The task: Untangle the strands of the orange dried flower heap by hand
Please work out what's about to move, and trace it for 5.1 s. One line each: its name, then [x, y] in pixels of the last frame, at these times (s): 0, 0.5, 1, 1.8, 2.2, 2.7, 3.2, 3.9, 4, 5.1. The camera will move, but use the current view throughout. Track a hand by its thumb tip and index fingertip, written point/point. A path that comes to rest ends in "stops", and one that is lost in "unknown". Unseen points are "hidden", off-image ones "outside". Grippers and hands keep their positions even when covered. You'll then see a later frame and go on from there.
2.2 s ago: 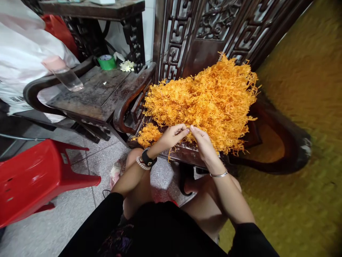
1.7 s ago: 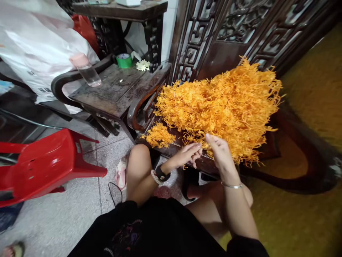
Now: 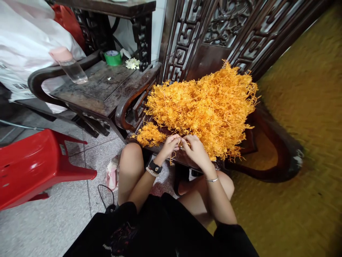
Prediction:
orange dried flower strand: [179, 145] [187, 144] [184, 140] [184, 137] [178, 145] [181, 149] [186, 154] [183, 155] [182, 155] [180, 151]
right hand: [182, 139]/[181, 143] [195, 134]/[195, 144] [203, 130]/[188, 131] [188, 135]/[191, 136] [178, 142]/[176, 152] [196, 146]/[194, 159] [185, 157]/[181, 157] [183, 151]/[184, 160] [185, 151]/[186, 161] [185, 152]/[183, 160]

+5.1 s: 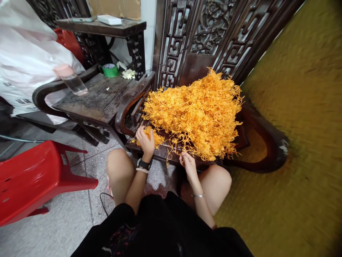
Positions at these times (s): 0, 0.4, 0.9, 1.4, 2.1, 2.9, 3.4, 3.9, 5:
orange dried flower strand: [177, 151] [188, 151] [190, 155] [186, 152] [189, 156] [186, 152] [190, 151] [192, 152] [187, 148]
left hand: [152, 131]/[146, 126] [207, 150]/[197, 148] [194, 142]/[192, 149] [187, 145]/[185, 151] [192, 155]/[191, 158] [182, 146]/[178, 155] [184, 141]/[188, 142] [195, 148]/[188, 154] [188, 144]/[187, 152]
right hand: [182, 152]/[181, 160] [182, 162]/[179, 162] [188, 161]/[186, 166] [187, 158]/[185, 158] [191, 151]/[193, 159] [196, 151]/[196, 162] [194, 155]/[195, 166] [194, 157]/[197, 167] [187, 150]/[186, 154]

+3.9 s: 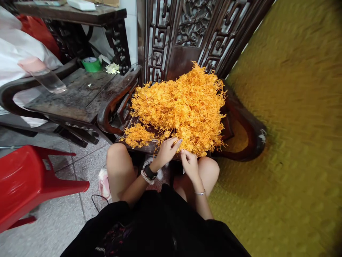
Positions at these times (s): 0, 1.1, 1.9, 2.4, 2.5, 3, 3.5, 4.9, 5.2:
orange dried flower strand: [179, 146] [174, 142] [179, 146] [179, 142] [179, 141] [176, 143] [176, 143] [172, 145] [172, 147]
left hand: [182, 141]/[176, 148] [175, 139]/[174, 146] [176, 134]/[173, 143] [182, 143]/[178, 146] [178, 141]/[177, 146] [178, 136]/[175, 143] [171, 128]/[165, 140] [175, 135]/[171, 142] [176, 136]/[169, 142]
right hand: [182, 150]/[185, 160] [174, 145]/[174, 149] [188, 137]/[187, 144] [182, 133]/[179, 134] [182, 134]/[181, 129] [176, 142]/[177, 148] [183, 136]/[185, 146] [174, 141]/[170, 142] [173, 141]/[173, 146]

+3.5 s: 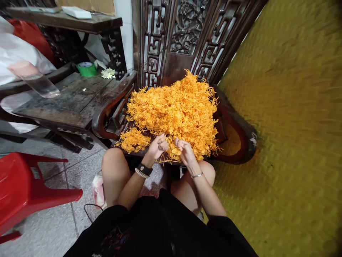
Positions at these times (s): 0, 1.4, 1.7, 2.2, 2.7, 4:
left hand: [167, 133]/[161, 144] [171, 139]/[167, 146] [171, 140]/[165, 146] [172, 141]/[172, 146] [178, 149]/[176, 152] [172, 144]/[170, 147]
right hand: [178, 140]/[180, 150] [170, 146]/[166, 146] [169, 145]/[169, 150] [180, 137]/[177, 140] [175, 139]/[175, 142] [171, 145]/[172, 151]

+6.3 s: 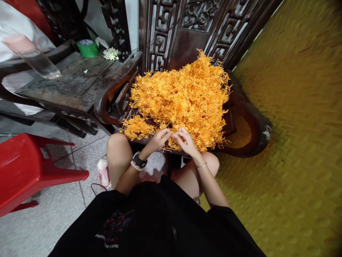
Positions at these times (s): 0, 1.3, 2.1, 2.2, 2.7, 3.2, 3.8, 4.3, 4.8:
orange dried flower strand: [172, 141] [173, 142] [166, 137] [165, 137] [169, 148] [172, 149] [166, 153] [171, 146] [169, 148]
left hand: [172, 134]/[171, 137] [169, 134]/[165, 143] [166, 129]/[163, 134] [164, 129]/[162, 134] [171, 134]/[171, 140] [167, 132]/[164, 141] [172, 146]/[170, 149] [179, 144]/[175, 150] [171, 143]/[169, 147]
right hand: [174, 136]/[173, 139] [179, 134]/[179, 140] [172, 139]/[169, 130] [167, 137]/[164, 128] [172, 139]/[176, 146] [176, 139]/[181, 147] [183, 129]/[180, 136] [177, 139]/[174, 138] [174, 146]/[170, 135]

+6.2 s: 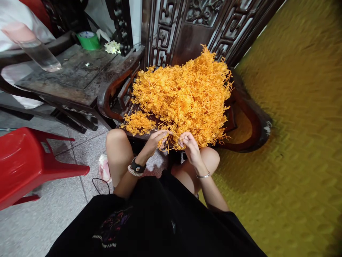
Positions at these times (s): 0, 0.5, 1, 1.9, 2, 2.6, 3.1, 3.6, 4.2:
orange dried flower strand: [172, 140] [179, 144] [174, 143] [168, 146] [168, 145] [175, 148] [170, 145] [172, 145] [176, 147]
left hand: [168, 133]/[171, 136] [181, 141]/[179, 147] [172, 139]/[172, 145] [171, 137]/[168, 146] [171, 137]/[167, 147] [175, 138]/[167, 148] [169, 136]/[169, 142] [169, 136]/[165, 150] [175, 146]/[175, 148]
right hand: [183, 139]/[182, 138] [184, 139]/[185, 133] [181, 141]/[176, 136] [173, 143]/[172, 144] [172, 143]/[173, 145] [179, 142]/[178, 145] [176, 140]/[176, 143] [176, 141]/[174, 139] [180, 145]/[182, 137]

